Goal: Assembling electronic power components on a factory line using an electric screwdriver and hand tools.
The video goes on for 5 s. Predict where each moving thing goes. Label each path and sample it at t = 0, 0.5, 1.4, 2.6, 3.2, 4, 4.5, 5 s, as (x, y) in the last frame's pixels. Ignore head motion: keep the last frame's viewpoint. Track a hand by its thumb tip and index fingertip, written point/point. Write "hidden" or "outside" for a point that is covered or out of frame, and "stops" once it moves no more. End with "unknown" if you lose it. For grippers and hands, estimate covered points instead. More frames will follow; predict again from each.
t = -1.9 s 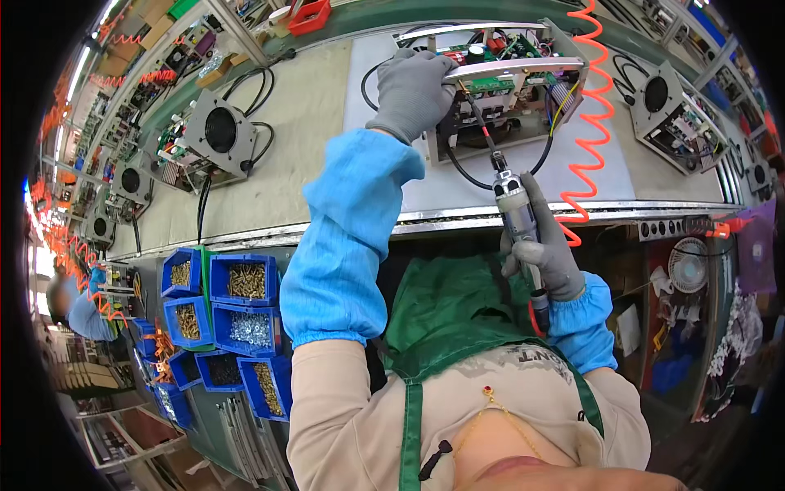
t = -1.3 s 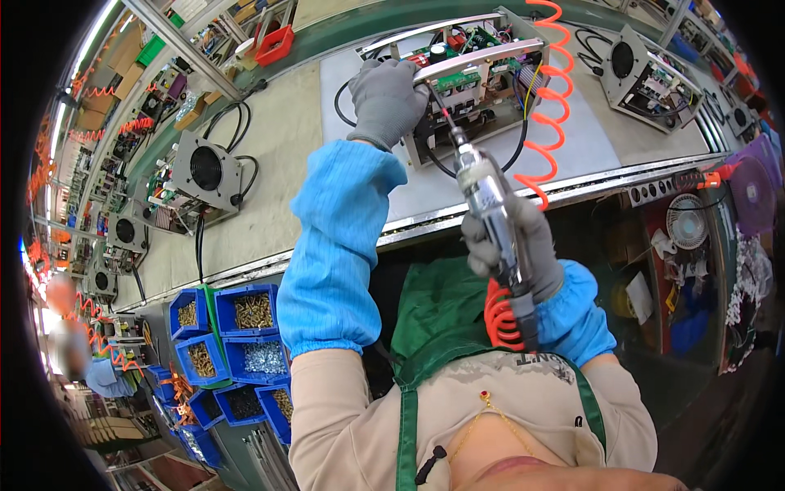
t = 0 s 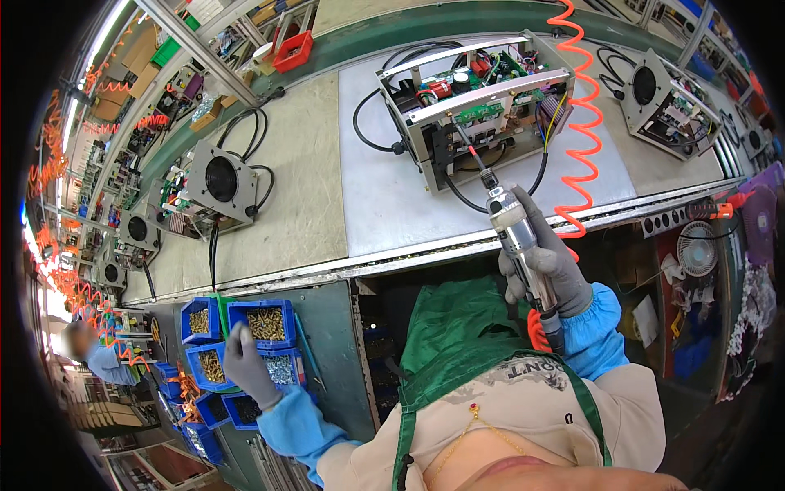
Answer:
silver pneumatic screwdriver: (516, 233) (515, 236) (517, 235) (516, 238) (516, 233) (547, 284) (593, 257) (613, 161)
open metal chassis with circuit boards: (478, 108) (478, 108) (478, 108) (478, 108) (488, 105) (490, 121) (484, 123) (484, 123)
left hand: (240, 331)/(236, 324) (435, 102)/(435, 101) (440, 123)/(434, 104) (449, 127)/(441, 107) (447, 127)/(444, 108) (473, 117)/(486, 104) (519, 198)/(535, 179) (522, 91)/(524, 69)
right hand: (532, 256)/(514, 193) (532, 268)/(514, 202) (528, 273)/(512, 202) (520, 281)/(512, 212) (523, 268)/(508, 196) (548, 325)/(548, 253) (605, 285)/(584, 232) (619, 173)/(603, 159)

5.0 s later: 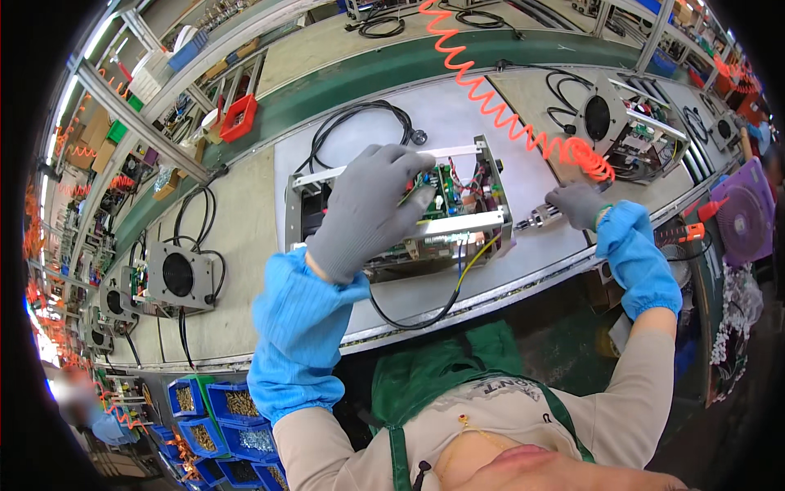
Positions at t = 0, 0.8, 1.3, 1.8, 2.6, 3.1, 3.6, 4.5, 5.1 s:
silver pneumatic screwdriver: (562, 209) (555, 182) (555, 182) (555, 182) (555, 182) (555, 182) (555, 182) (555, 182) (593, 282)
left hand: (426, 191)/(428, 161) (445, 171)/(447, 160) (453, 171)/(458, 155) (458, 163)/(464, 146) (468, 163)/(464, 149) (456, 160)/(455, 151) (455, 154)/(459, 139) (483, 315)/(493, 290) (539, 326)/(544, 291)
right hand: (571, 218)/(551, 205) (481, 178)/(459, 146) (489, 200)/(480, 133) (501, 198)/(485, 131) (496, 180)/(479, 142) (490, 177)/(490, 146) (497, 182)/(486, 146) (540, 218)/(523, 194) (588, 283)/(583, 271)

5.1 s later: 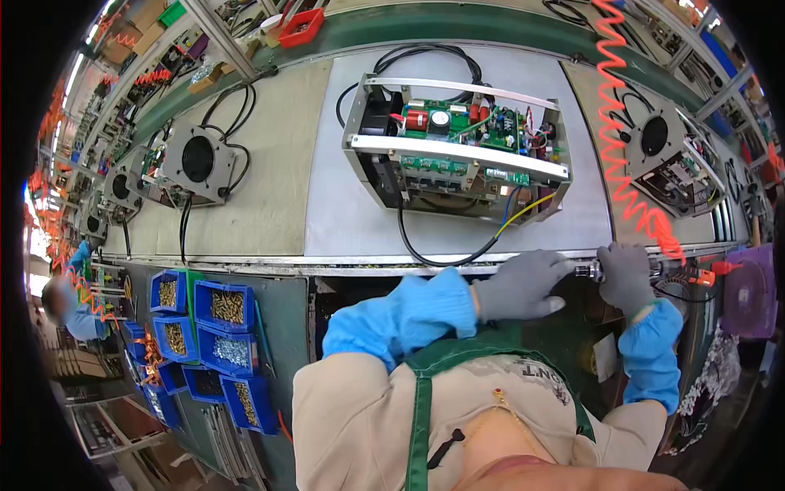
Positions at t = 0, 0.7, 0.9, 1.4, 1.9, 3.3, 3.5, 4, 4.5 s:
silver pneumatic screwdriver: (619, 270) (494, 266) (500, 218) (509, 218) (525, 220) (695, 207) (692, 206) (683, 185) (706, 198)
left hand: (560, 297)/(573, 265) (491, 288)/(492, 269) (385, 285)/(381, 269) (211, 377)/(204, 377) (207, 372)/(203, 372) (508, 197)/(518, 178) (510, 195)/(518, 178) (490, 157)/(494, 139) (483, 123)/(499, 100)
right hand: (606, 277)/(604, 264) (533, 241)/(518, 185) (505, 202)/(506, 172) (513, 208)/(514, 176) (530, 208)/(535, 176) (714, 225)/(726, 164) (711, 224)/(723, 160) (710, 210)/(716, 151) (741, 233)/(751, 191)

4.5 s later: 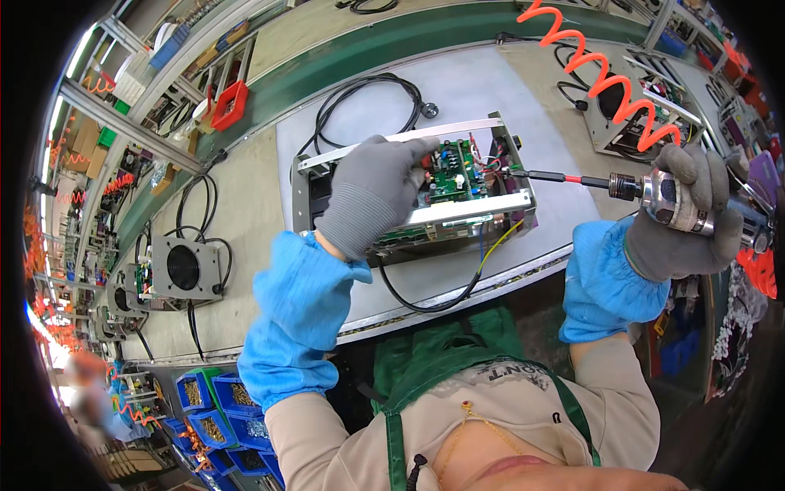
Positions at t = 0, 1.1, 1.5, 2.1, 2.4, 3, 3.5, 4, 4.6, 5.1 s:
silver pneumatic screwdriver: (687, 205) (649, 98) (646, 95) (642, 89) (640, 87) (641, 89) (639, 92) (616, 69) (573, 20) (549, 32)
left hand: (417, 175)/(427, 142) (490, 129)/(488, 121) (493, 129)/(489, 121) (493, 128)/(491, 120) (498, 127)/(501, 116) (493, 126)/(491, 116) (492, 126)/(490, 117) (492, 122)/(494, 116) (497, 116)/(498, 112) (504, 117)/(500, 111)
right hand: (736, 234)/(744, 172) (661, 76)/(640, 62) unknown

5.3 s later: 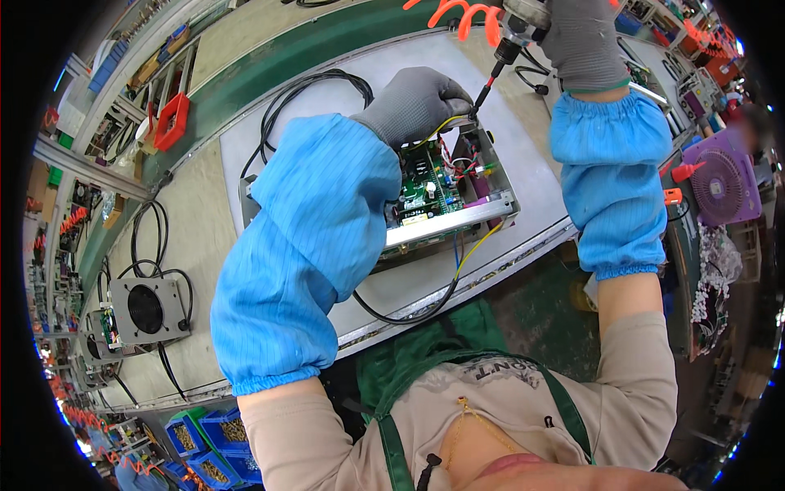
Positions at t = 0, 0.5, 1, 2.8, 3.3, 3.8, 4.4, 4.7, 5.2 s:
silver pneumatic screwdriver: (527, 12) (554, 36) (507, 54) hidden hidden (486, 79) stops
left hand: (466, 110)/(459, 104) (473, 110)/(469, 105) (472, 105)/(466, 101) (467, 105)/(471, 109) (453, 138)/(465, 109) (454, 139)/(466, 109) (447, 130)/(476, 105) (449, 128)/(482, 112) (461, 144)/(480, 114)

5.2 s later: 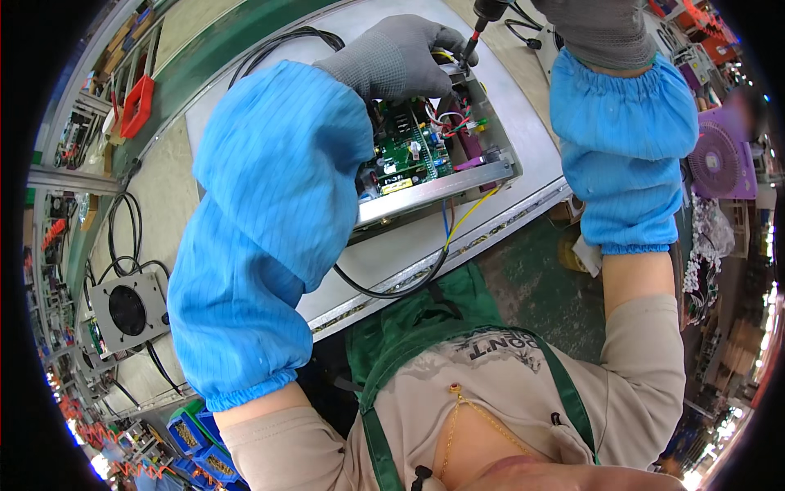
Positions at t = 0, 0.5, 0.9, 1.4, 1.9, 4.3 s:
silver pneumatic screwdriver: (493, 6) (520, 3) (510, 3) (490, 8) (496, 10) (726, 178)
left hand: (446, 94)/(466, 62) (433, 78)/(461, 54) (446, 86)/(454, 60) (451, 80)/(448, 54) (457, 80)/(451, 55) (247, 388)/(242, 376)

